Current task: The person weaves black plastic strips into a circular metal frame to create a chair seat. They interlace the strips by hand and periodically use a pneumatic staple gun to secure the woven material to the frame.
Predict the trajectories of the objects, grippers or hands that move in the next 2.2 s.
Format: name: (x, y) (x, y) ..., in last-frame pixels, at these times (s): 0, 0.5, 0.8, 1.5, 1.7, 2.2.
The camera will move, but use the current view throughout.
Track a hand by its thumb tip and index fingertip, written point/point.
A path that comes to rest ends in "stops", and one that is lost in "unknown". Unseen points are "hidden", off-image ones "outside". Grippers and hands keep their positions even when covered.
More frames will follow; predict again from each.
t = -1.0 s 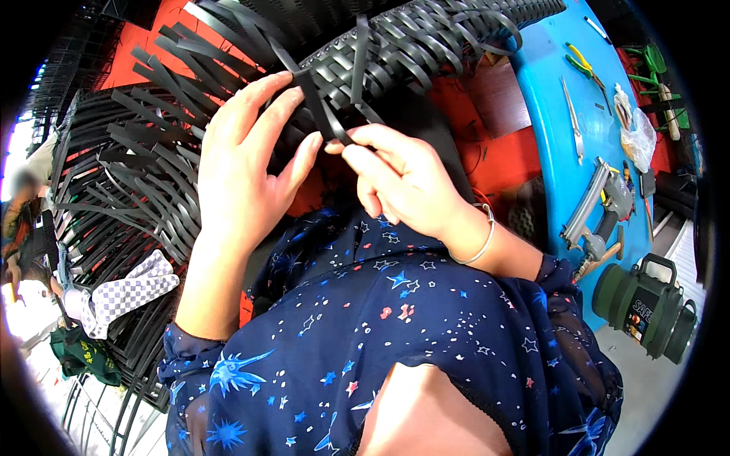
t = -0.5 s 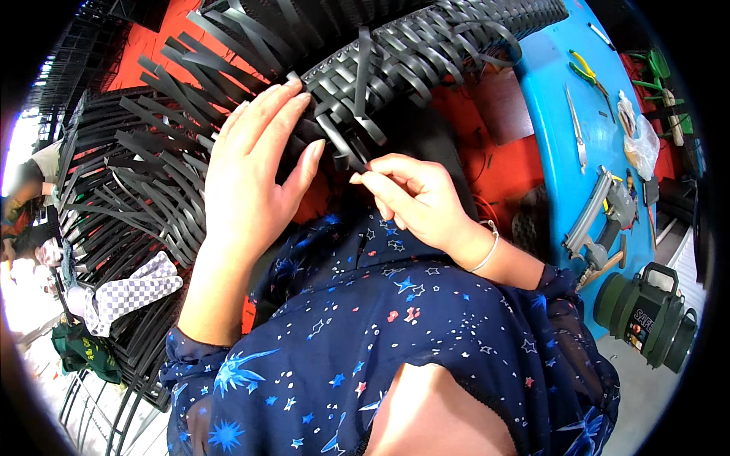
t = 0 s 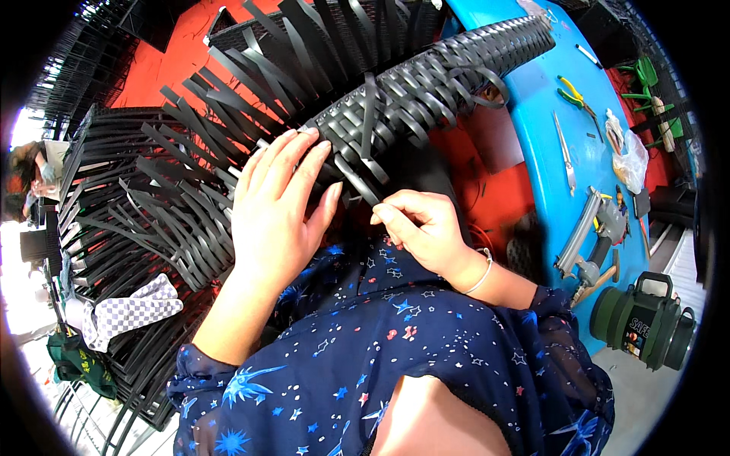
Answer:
left hand: (332, 187)/(324, 143) (336, 184)/(323, 139) (333, 190)/(324, 144) (340, 183)/(328, 137) stops

